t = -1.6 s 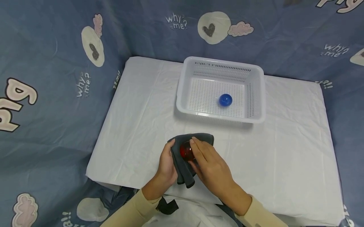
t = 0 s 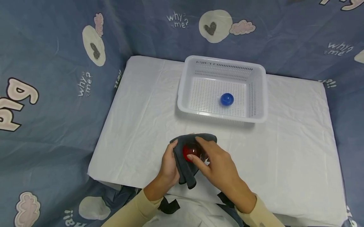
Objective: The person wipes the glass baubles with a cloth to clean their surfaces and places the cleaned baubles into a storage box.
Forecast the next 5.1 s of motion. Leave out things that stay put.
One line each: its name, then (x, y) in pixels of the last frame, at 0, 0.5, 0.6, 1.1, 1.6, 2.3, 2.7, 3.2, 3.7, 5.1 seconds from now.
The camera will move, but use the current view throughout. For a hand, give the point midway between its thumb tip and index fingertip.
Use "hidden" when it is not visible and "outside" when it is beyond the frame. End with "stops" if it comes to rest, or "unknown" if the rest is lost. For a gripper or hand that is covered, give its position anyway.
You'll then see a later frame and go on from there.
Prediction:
red glass ball: (192, 152) (194, 152) (195, 153) (191, 153) (191, 152) (193, 150) (194, 152) (194, 156) (207, 136) (214, 95)
dark gray cloth: (185, 157) (186, 157) (186, 158) (186, 160) (185, 158) (185, 153) (186, 151) (183, 154) (181, 152) (175, 156)
left hand: (177, 138) (179, 139) (180, 140) (177, 139) (177, 138) (181, 136) (183, 137) (181, 137) (172, 136) (166, 141)
right hand: (187, 148) (186, 150) (188, 150) (188, 151) (188, 153) (187, 149) (187, 149) (191, 155) (203, 134) (207, 96)

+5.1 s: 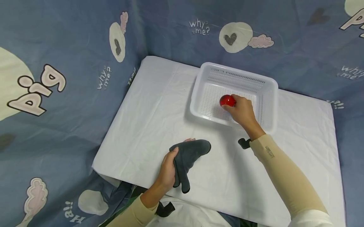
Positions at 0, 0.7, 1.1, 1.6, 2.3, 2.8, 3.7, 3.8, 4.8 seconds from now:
red glass ball: (227, 102) (222, 102) stops
dark gray cloth: (187, 158) (183, 155) (182, 154) (182, 154) (182, 155) (182, 155) (176, 149) (170, 144) (178, 147)
left hand: (179, 143) (175, 141) (174, 140) (175, 141) (174, 141) (174, 141) (165, 135) (160, 131) (187, 149)
right hand: (221, 102) (216, 103) (215, 104) (214, 105) (214, 105) (213, 105) (219, 102) (226, 104) (284, 137)

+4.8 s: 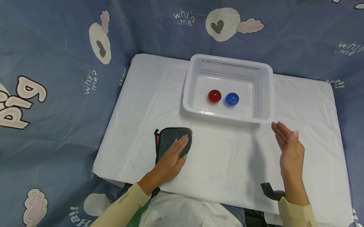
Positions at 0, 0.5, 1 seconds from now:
dark gray cloth: (172, 144) (176, 149) (177, 152)
left hand: (181, 146) (188, 158) (187, 163)
right hand: (279, 126) (278, 131) (263, 135)

